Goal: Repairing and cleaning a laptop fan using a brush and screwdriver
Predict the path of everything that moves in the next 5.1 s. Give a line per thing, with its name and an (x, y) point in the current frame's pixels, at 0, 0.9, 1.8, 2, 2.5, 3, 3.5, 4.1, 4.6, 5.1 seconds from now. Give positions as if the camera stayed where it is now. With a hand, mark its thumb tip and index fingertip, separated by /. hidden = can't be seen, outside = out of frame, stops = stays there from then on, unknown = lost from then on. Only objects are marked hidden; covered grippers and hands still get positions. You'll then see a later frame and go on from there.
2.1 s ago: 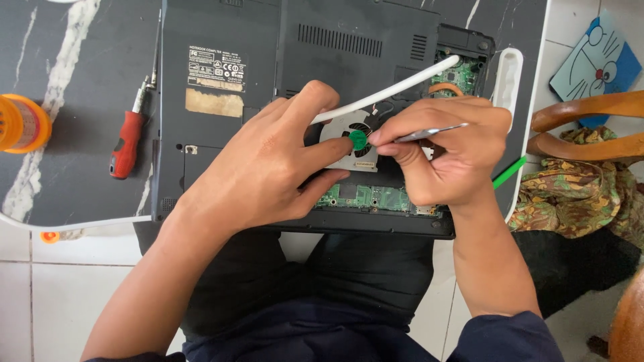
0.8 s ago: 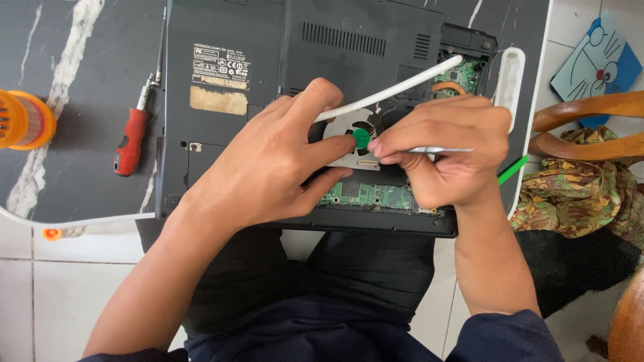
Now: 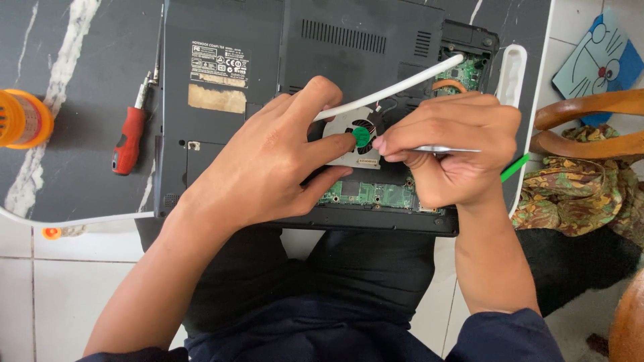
white-handled brush: (388, 90) (389, 91) (389, 90) (389, 89) (387, 89) (388, 88) (386, 88) (390, 105) (388, 112) (386, 114)
thin metal tool: (428, 149) (421, 140) (419, 144) (422, 147) (409, 142) (415, 144) (414, 137) (402, 140) (408, 145) (400, 147)
left hand: (344, 159)/(334, 149) (341, 159)/(336, 148) (344, 160)/(338, 147) (343, 160)/(334, 147) (344, 159)/(339, 146) (348, 159)/(343, 146) (350, 159)/(344, 146) (354, 161)/(341, 150) (352, 161)/(344, 149) (355, 164)/(348, 150)

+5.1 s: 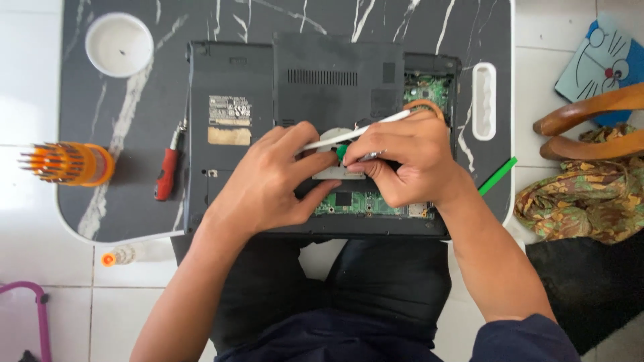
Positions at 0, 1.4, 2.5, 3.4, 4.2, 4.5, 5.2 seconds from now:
white-handled brush: (356, 133) (344, 129) (340, 125) (344, 127) stops
thin metal tool: (366, 157) (365, 154) (373, 147) (373, 146) (375, 149) (379, 145) (388, 134)
right hand: (353, 147)/(350, 166) (348, 155)/(350, 168) (356, 142)/(360, 158) (353, 148)/(355, 160) (355, 151)/(355, 163) (357, 147)/(356, 162) (365, 136)/(363, 147)

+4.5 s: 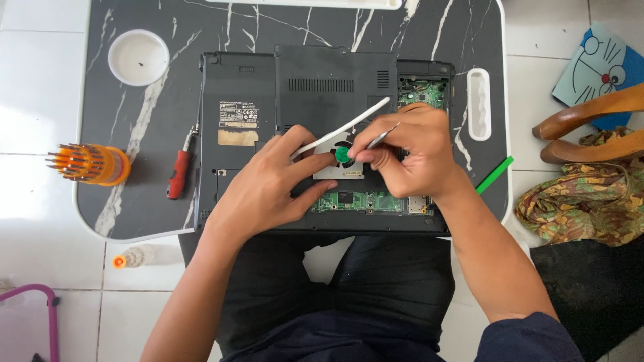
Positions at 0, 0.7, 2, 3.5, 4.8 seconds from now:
white-handled brush: (342, 128) (343, 129) (336, 122) (318, 109) (326, 108)
thin metal tool: (375, 142) (383, 131) (416, 91) (442, 74) (380, 117)
silver laptop fan with green hub: (340, 155) (340, 155) (342, 156) (330, 156) (328, 160)
left hand: (332, 181)/(333, 162) (332, 180)/(334, 162) (333, 183)/(335, 162) (335, 179)/(310, 136) (349, 185)/(323, 136)
right hand: (355, 143)/(354, 158) (362, 133)/(360, 144) (396, 92)/(398, 111) (433, 75)/(430, 77) (354, 126)/(369, 127)

